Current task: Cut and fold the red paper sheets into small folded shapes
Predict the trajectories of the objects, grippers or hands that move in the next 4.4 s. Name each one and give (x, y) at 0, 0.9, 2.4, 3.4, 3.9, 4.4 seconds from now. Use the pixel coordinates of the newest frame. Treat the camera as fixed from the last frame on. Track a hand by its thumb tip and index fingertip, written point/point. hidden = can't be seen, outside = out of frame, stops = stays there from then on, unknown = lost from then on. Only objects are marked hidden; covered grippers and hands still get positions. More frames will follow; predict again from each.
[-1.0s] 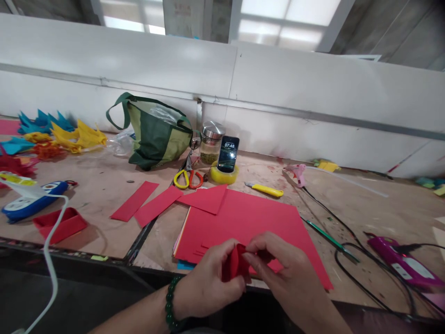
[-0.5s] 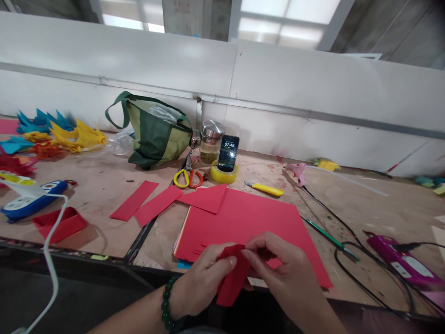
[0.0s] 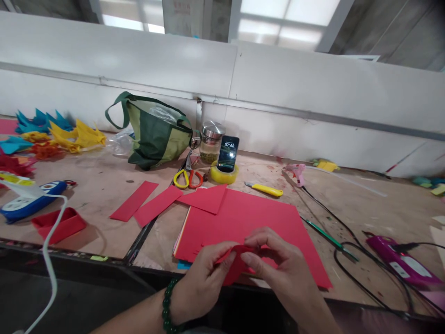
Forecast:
creased red origami paper: (236, 263) (232, 263) (235, 234) (235, 237) stops
left hand: (238, 252)/(255, 252) (240, 247)/(241, 246) (267, 310)/(250, 246) (247, 281)/(238, 258) (244, 279)/(239, 259) (242, 286)/(243, 254)
right hand: (244, 252)/(245, 250) (244, 241)/(249, 256) (248, 227)/(252, 237) (245, 241)/(254, 213) (257, 228)/(255, 209) (252, 234)/(251, 207)

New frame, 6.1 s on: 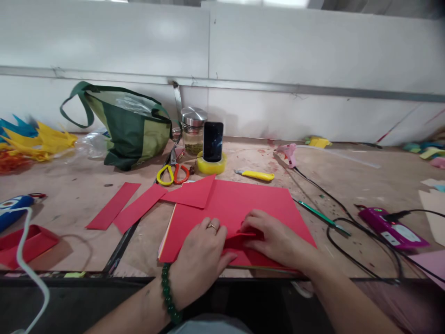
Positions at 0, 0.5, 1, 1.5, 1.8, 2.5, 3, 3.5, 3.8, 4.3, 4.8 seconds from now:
creased red origami paper: (238, 238) (234, 231) (234, 236) (235, 247) (235, 250) (239, 234) (237, 234) (238, 234) (237, 240) (233, 239) (223, 234)
left hand: (229, 249)/(225, 240) (236, 239)/(244, 244) (249, 246)/(249, 254) (240, 238)/(252, 249) (239, 242)/(245, 263) (230, 246)/(238, 235) (245, 284)/(245, 249) (245, 295)/(244, 250) (240, 263)/(243, 252) (229, 249)/(213, 204) (223, 229)/(222, 210)
right hand: (247, 243)/(243, 235) (242, 235)/(246, 205) (236, 231)/(239, 234) (235, 231)/(239, 238) (237, 230)/(239, 239) (242, 210)/(242, 217) (243, 219)/(249, 201) (252, 218)/(252, 193) (246, 231)/(242, 213) (255, 238)/(251, 246) (245, 260)/(230, 242)

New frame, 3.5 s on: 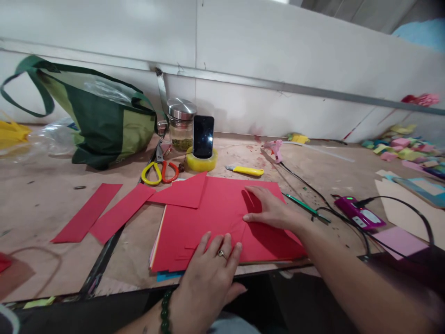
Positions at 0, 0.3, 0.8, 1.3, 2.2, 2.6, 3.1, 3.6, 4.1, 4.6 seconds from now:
creased red origami paper: (234, 230) (234, 237) (233, 237) (222, 234) (222, 224) (209, 236) (207, 242) (216, 267) (210, 271) (215, 227)
left hand: (244, 290)/(241, 246) (239, 260)/(241, 249) (229, 248)/(209, 202) (224, 229)/(220, 208) (211, 248)/(196, 213) (193, 223)/(212, 208) (199, 236)/(214, 217) (219, 244)/(227, 244) (217, 241)/(218, 263) (204, 230)/(211, 211)
right hand: (246, 214)/(244, 189) (242, 227)/(237, 209) (255, 234)/(252, 243) (246, 257)/(231, 241) (227, 215)/(232, 220) (215, 235)/(212, 234) (216, 240)/(219, 241) (218, 231)/(219, 235) (221, 231)/(224, 242) (227, 211)/(234, 222)

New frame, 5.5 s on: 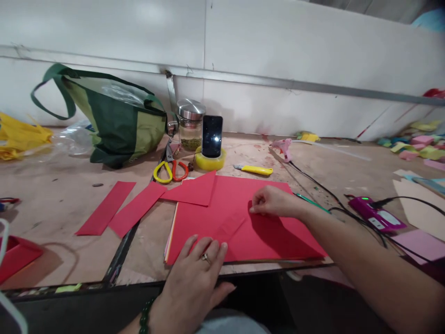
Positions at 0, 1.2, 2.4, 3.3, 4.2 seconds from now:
creased red origami paper: (230, 227) (220, 237) (233, 242) (241, 245) (234, 236)
left hand: (235, 278)/(229, 246) (224, 277)/(227, 250) (223, 260)/(240, 248) (251, 296)/(244, 258) (215, 242)/(220, 241)
right hand: (248, 212)/(255, 216) (228, 239)/(237, 240) (258, 251)/(243, 252) (265, 250)/(251, 248) (248, 232)/(252, 232)

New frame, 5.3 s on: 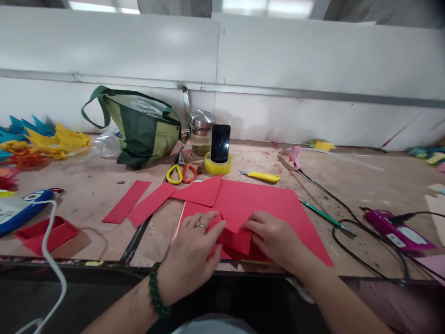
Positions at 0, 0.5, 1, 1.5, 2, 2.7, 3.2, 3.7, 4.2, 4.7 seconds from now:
creased red origami paper: (233, 237) (235, 235) (230, 232) (232, 231) (229, 226) (236, 225) (246, 226) (242, 222) stops
left hand: (219, 245)/(228, 228) (218, 235)/(231, 234) (221, 241)/(220, 247) (213, 244)/(229, 242) (217, 233)/(218, 221) (227, 215)/(218, 209) (232, 215)/(230, 216) (229, 211)/(226, 219) (222, 214)/(219, 220) (223, 213)/(213, 200)
right hand: (254, 231)/(243, 232) (254, 236)/(244, 237) (244, 238)/(237, 236) (239, 232)/(245, 207) (247, 227)/(247, 221) (264, 224)/(251, 222) (266, 220)/(272, 226) (257, 222)/(260, 213) (249, 211)/(253, 209) (251, 209)/(257, 209)

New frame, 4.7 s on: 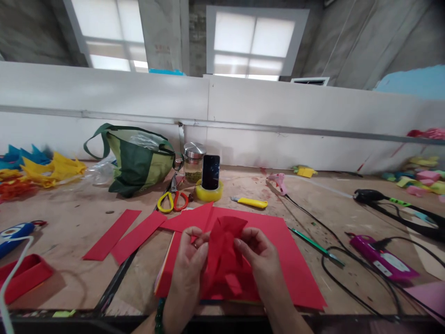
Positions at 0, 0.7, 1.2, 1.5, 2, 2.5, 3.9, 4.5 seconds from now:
creased red origami paper: (225, 254) (221, 251) (222, 252) (224, 248) (220, 249) (220, 246) (237, 263) (247, 244)
left hand: (208, 244)/(200, 230) (223, 254)/(221, 240) (220, 253)/(218, 241) (213, 247)/(216, 238) (206, 248)/(216, 237) (203, 244)/(210, 237) (217, 234)/(221, 239) (204, 220)/(208, 212)
right hand: (236, 239)/(242, 239) (240, 247)/(240, 241) (233, 244)/(237, 241) (232, 244)/(235, 245) (232, 242)/(235, 236) (246, 248)/(254, 256) (240, 264)/(232, 246) (249, 253)/(245, 241)

